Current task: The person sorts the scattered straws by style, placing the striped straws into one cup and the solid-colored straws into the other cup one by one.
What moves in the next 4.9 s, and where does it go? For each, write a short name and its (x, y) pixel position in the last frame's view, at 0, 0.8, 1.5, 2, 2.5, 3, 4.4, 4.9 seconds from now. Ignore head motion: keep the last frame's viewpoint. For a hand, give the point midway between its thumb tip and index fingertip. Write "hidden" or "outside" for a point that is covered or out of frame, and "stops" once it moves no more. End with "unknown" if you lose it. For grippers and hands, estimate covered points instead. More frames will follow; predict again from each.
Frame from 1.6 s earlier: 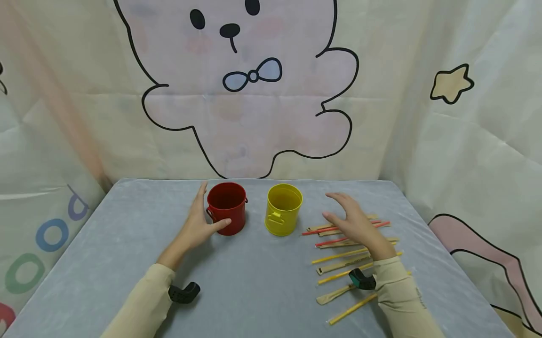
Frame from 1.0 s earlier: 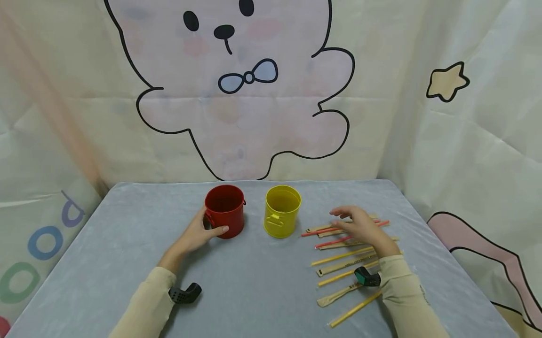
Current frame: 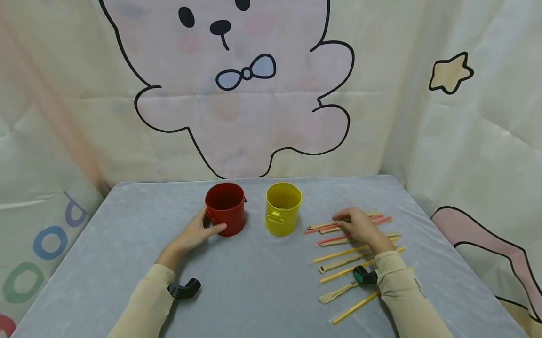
brown paper-wrapped straw: (340, 222) (345, 211) (351, 181) (346, 162) (312, 154) (273, 160) (241, 190) (245, 192)
right hand: (339, 223) (346, 213) (350, 182) (346, 163) (312, 154) (275, 157) (241, 182) (260, 173)

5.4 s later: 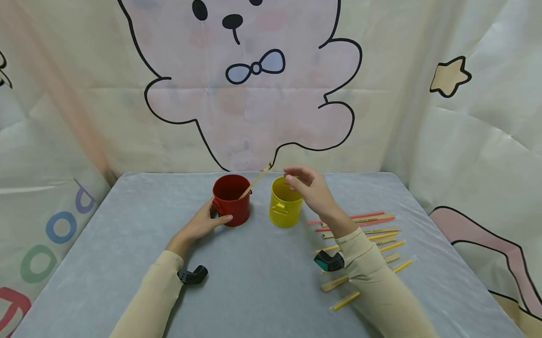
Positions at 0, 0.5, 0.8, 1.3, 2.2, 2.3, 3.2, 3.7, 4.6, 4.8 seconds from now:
brown paper-wrapped straw: (357, 221) (357, 221) (357, 221) (357, 221) (351, 222) (352, 223) (358, 214) (352, 195) (367, 187) (363, 185)
right hand: (289, 174) (312, 192) (316, 196) (328, 200) (348, 223) (349, 223) (350, 212) (349, 188) (363, 180) (363, 178)

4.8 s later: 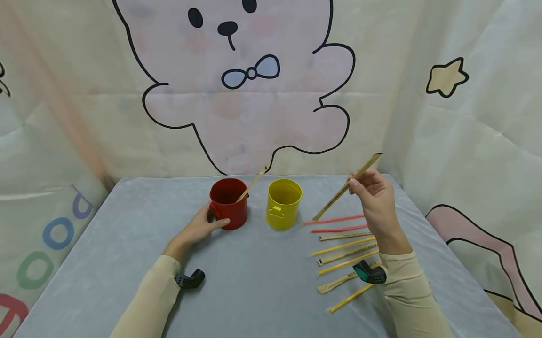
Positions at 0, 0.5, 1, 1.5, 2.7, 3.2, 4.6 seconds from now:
brown paper-wrapped straw: (347, 186) (347, 186) (348, 184) (344, 182) (290, 168) (270, 174) (248, 183)
right hand: (356, 179) (356, 179) (360, 177) (356, 175) (304, 160) (281, 164) (271, 170)

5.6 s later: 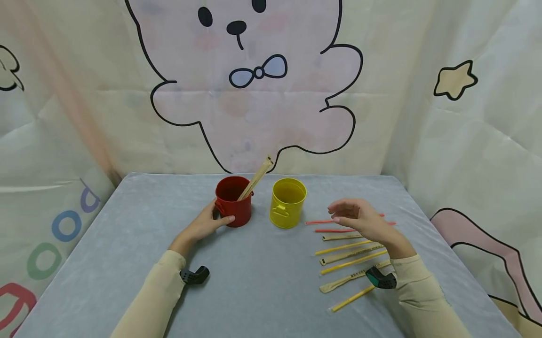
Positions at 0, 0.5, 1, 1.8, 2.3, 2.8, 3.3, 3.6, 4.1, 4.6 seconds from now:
brown paper-wrapped straw: (356, 237) (356, 237) (356, 237) (355, 235) (355, 231) (354, 220) (365, 206) (372, 194) (371, 193) (377, 191)
right hand: (336, 216) (350, 229) (360, 235) (359, 239) (358, 235) (353, 217) (361, 203) (370, 194) (377, 188) (376, 186)

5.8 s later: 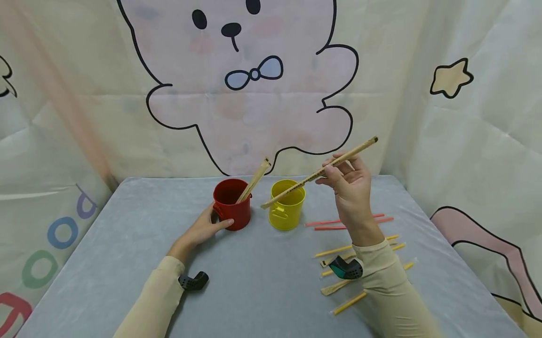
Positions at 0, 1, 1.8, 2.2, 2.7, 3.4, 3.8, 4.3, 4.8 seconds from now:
brown paper-wrapped straw: (319, 173) (290, 170) (271, 178) (262, 185) (254, 190) stops
right hand: (333, 162) (298, 161) (277, 172) (264, 181) (261, 184) (271, 178) (290, 165) (324, 187) (341, 222)

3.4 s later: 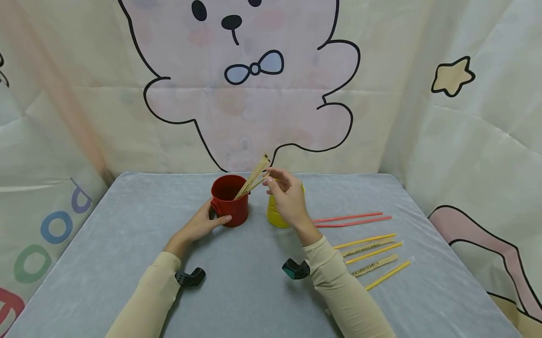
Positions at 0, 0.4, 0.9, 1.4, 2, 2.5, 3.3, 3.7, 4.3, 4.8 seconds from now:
brown paper-wrapped straw: (357, 251) (357, 251) (357, 251) (357, 251) (357, 251) (351, 248) (351, 248) (353, 238) (368, 213) (372, 204)
right hand: (270, 175) (290, 162) (324, 184) (340, 220) (340, 246) (349, 255) (351, 254) (350, 240) (364, 205) (369, 197)

